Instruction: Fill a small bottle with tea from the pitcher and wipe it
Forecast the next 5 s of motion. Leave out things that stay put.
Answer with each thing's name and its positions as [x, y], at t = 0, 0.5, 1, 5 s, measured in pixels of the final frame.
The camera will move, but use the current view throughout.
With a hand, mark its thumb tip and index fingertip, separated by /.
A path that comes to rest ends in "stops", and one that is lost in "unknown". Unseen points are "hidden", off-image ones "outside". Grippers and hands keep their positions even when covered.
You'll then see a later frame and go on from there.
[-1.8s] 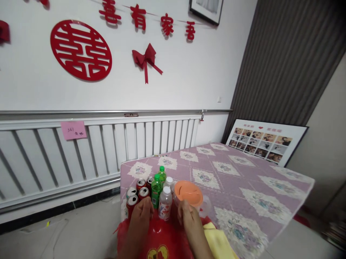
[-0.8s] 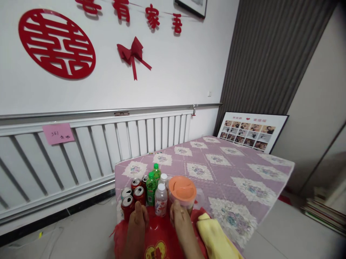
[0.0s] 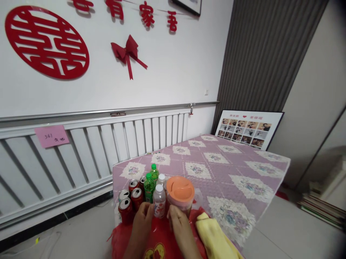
small clear plastic bottle: [159, 202] [161, 205] [156, 199] [157, 243]
white bottle cap: [159, 188] [160, 188] [151, 184] [155, 231]
left hand: [152, 204]/[154, 211] [161, 192]/[161, 182] [153, 188]/[153, 178] unknown
right hand: [170, 205]/[169, 219] [176, 233]/[183, 248] [178, 239]/[183, 254] [156, 240]/[157, 216]

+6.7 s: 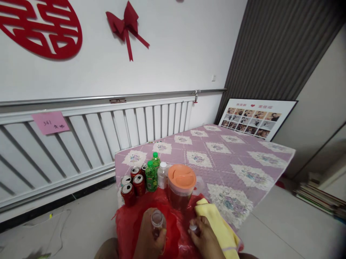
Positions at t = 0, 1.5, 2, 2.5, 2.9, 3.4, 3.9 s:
small clear plastic bottle: [157, 225] [154, 215] [155, 212] [155, 213] [155, 213] [155, 212] [155, 210]
white bottle cap: [193, 227] hidden [190, 237] stops
left hand: [159, 229]/[156, 211] [156, 219]/[151, 200] [157, 218]/[152, 201] [157, 219]/[152, 201] [157, 220]/[153, 201] [157, 222]/[153, 200] [158, 219]/[154, 199]
right hand: [192, 228]/[189, 226] [194, 252]/[183, 226] [192, 247]/[185, 228] [191, 239]/[187, 230] [204, 181]/[204, 180] [191, 176]/[192, 184] [200, 172]/[203, 182]

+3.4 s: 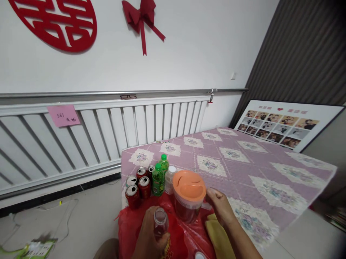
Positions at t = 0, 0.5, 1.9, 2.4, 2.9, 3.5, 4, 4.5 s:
clear pitcher with orange lid: [189, 197] [195, 197] [196, 232] [193, 230] [193, 229] [194, 232] [195, 232] [197, 231]
right hand: [206, 188]/[205, 198] [219, 187]/[222, 199] [206, 206]/[218, 222] [201, 204]/[215, 219] [198, 207]/[212, 217] [200, 205]/[215, 219] [202, 204]/[219, 220] [203, 203]/[219, 219]

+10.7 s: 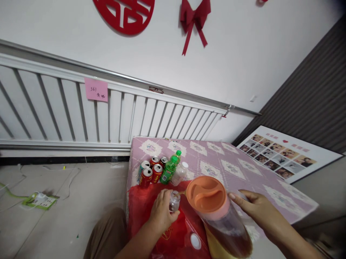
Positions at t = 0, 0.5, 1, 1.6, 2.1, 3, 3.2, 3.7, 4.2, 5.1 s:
right hand: [226, 192]/[238, 207] [225, 194]/[236, 207] [225, 193]/[237, 207] [224, 194]/[236, 207] [224, 193]/[235, 206] [222, 193]/[238, 207] [222, 193]/[237, 208] [221, 194]/[237, 207] [220, 194]/[238, 206] [218, 193]/[234, 206]

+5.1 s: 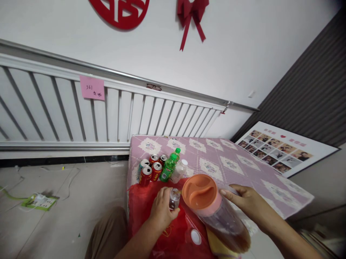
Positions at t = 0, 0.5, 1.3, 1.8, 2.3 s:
clear pitcher with orange lid: [215, 213] [214, 212] [207, 212] [210, 197] [202, 188]
right hand: [218, 189]/[234, 202] [216, 189]/[230, 202] [217, 194]/[232, 205] [230, 189]/[236, 201] [221, 190]/[220, 198]

